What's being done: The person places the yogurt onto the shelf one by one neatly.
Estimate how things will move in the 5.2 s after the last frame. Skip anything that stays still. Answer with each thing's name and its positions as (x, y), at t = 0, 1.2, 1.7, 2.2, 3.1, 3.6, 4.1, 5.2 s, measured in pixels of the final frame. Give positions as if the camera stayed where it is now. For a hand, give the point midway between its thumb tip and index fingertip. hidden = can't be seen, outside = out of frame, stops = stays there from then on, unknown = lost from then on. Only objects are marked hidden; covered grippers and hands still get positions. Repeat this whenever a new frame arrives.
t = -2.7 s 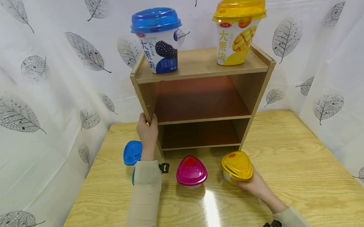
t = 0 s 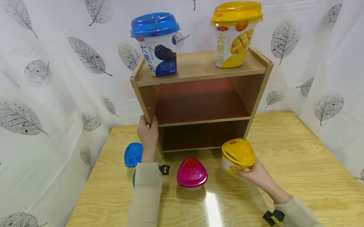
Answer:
yellow-lidded mango yogurt cup: (238, 157) (237, 147) (236, 142) (234, 138) (221, 128) (213, 120) (205, 112) (186, 106)
right hand: (236, 163) (235, 154) (234, 150) (232, 145) (219, 136) (210, 127) (202, 120) (187, 111)

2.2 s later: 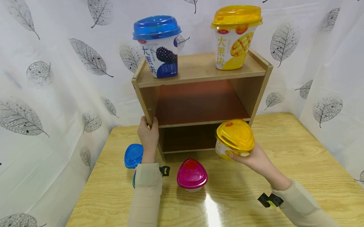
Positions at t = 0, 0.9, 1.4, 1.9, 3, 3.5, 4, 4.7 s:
yellow-lidded mango yogurt cup: (234, 139) (221, 129) (213, 122) (206, 113) (186, 107) (181, 106) (178, 105) (174, 103)
right hand: (232, 146) (219, 137) (211, 128) (203, 121) (188, 112) (186, 112) (187, 110) (183, 108)

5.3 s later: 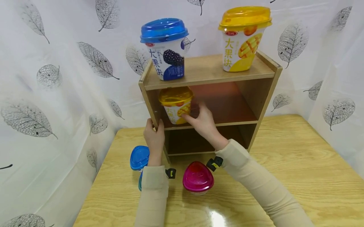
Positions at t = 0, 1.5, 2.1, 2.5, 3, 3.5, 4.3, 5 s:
right hand: (186, 109) (190, 169) (190, 174) (190, 175) (191, 172) (190, 173) (191, 172) (195, 170)

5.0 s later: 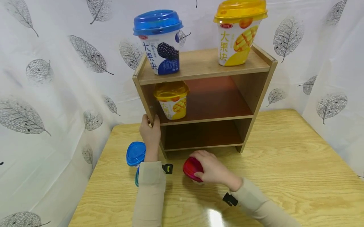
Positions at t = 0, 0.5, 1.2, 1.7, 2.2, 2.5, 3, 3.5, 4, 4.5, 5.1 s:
right hand: (191, 166) (191, 164) (193, 163) (192, 163) (194, 163) (197, 162) (199, 161) (204, 159) (205, 156) (210, 158) (208, 157)

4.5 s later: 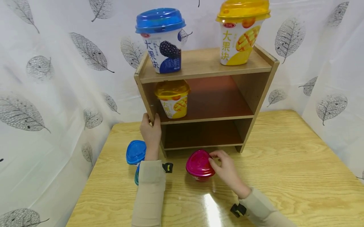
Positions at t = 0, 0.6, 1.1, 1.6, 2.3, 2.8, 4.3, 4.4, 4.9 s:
pink-lidded strawberry yogurt cup: (201, 165) (201, 166) (201, 166) (201, 166) (200, 165) (201, 165) (213, 150) (214, 150) (220, 145)
right hand: (210, 158) (208, 157) (207, 166) (203, 170) (200, 168) (201, 168) (213, 154) (214, 153) (221, 148)

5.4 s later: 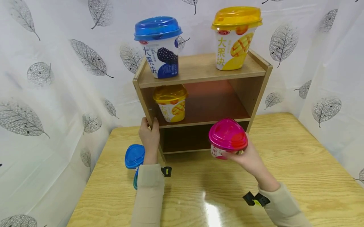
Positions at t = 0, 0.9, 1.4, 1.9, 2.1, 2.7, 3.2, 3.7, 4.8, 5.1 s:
pink-lidded strawberry yogurt cup: (227, 139) (237, 123) (242, 113) (238, 108) (237, 106) (236, 103) (235, 101) (235, 99) stops
right hand: (227, 142) (235, 128) (241, 115) (240, 110) (240, 110) (241, 109) (241, 110) (240, 111) (243, 110) (254, 108)

